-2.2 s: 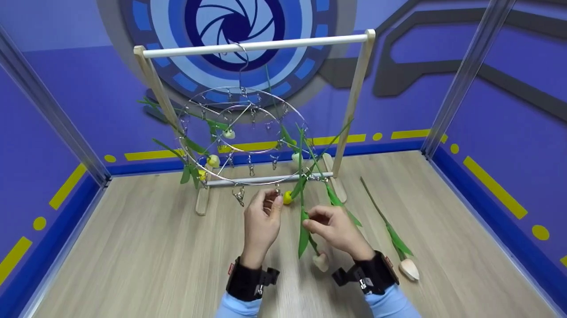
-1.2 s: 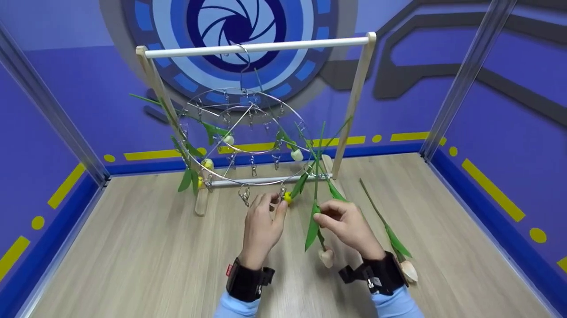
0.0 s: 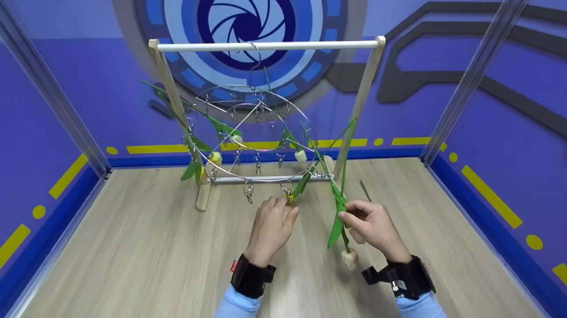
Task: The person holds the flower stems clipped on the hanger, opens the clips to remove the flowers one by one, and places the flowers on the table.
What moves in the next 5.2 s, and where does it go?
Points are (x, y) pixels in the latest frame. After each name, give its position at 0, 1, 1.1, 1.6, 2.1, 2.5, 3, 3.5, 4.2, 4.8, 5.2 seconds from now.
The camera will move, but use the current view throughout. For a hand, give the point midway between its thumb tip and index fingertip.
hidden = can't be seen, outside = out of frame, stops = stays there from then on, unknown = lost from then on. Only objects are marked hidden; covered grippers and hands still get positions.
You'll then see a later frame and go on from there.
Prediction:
cream artificial tulip: (341, 208) (373, 213) (374, 213) (373, 215) (366, 221) (363, 225) (362, 228) (361, 229) stops
right hand: (342, 217) (374, 221) (376, 221) (375, 222) (368, 228) (367, 231) (365, 233) (364, 234) (362, 232) (363, 232) (364, 220)

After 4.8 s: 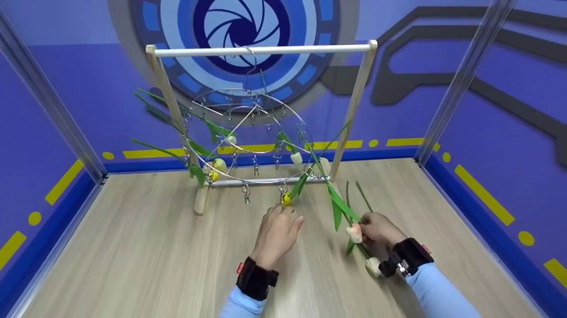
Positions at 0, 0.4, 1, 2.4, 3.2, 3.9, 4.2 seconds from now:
pink artificial tulip: (331, 190) (331, 190) (331, 190) (315, 205) (304, 213) stops
left hand: (301, 217) (300, 215) (301, 212) (297, 206) (289, 196) (288, 197) (291, 201)
right hand: (360, 232) (360, 220) (349, 202) (319, 215) (307, 223) (306, 225) (308, 220)

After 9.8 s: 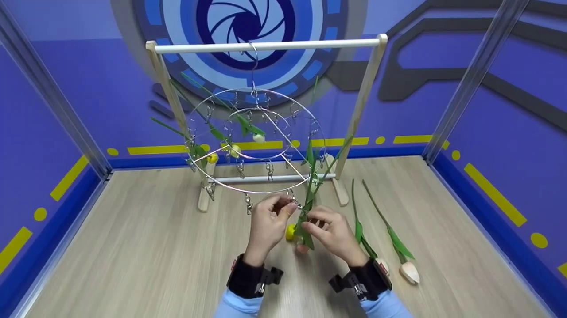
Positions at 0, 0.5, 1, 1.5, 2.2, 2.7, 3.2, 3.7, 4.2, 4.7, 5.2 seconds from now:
pink artificial tulip: (307, 207) (306, 206) (307, 206) (307, 206) (306, 205) (308, 207) (312, 208) (316, 206) (327, 204) (335, 203) (349, 202)
left hand: (299, 205) (299, 205) (298, 205) (298, 205) (297, 205) (296, 206) (295, 203) (291, 199) (289, 198) (284, 202) (290, 205)
right hand: (305, 225) (305, 224) (306, 224) (306, 223) (307, 224) (309, 224) (312, 224) (315, 223) (325, 218) (334, 214) (345, 211)

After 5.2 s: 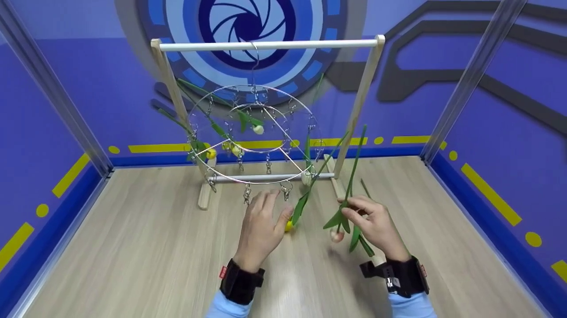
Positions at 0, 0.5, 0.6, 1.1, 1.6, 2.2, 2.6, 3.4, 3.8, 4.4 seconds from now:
pink artificial tulip: (346, 200) (353, 199) (353, 199) (352, 206) (349, 210) (344, 212) (342, 216) (337, 221) (334, 223) (331, 226)
left hand: (289, 201) (288, 203) (288, 203) (290, 204) (292, 205) (294, 208) (295, 210) (296, 210) (297, 212) (299, 214)
right hand: (343, 208) (351, 208) (351, 209) (352, 214) (349, 217) (346, 220) (342, 223) (338, 225) (337, 227) (335, 230)

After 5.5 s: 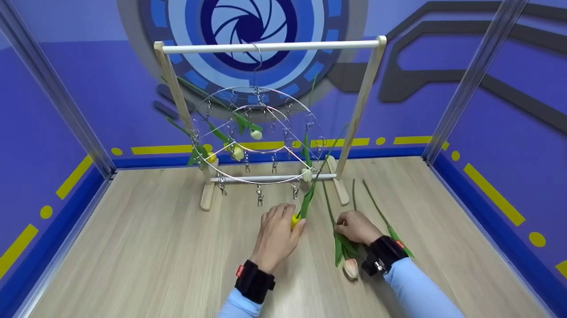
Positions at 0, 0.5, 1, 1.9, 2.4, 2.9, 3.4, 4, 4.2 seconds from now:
yellow artificial tulip: (317, 178) (317, 178) (317, 178) (317, 178) (317, 178) (317, 178) (317, 178) (320, 187) (319, 192)
left hand: (303, 215) (303, 216) (303, 214) (298, 202) (298, 193) (301, 193) (301, 204) (291, 209) (286, 207)
right hand: (338, 231) (342, 228) (341, 219) (336, 203) (333, 201) (326, 199) (324, 197) (316, 197) (314, 202)

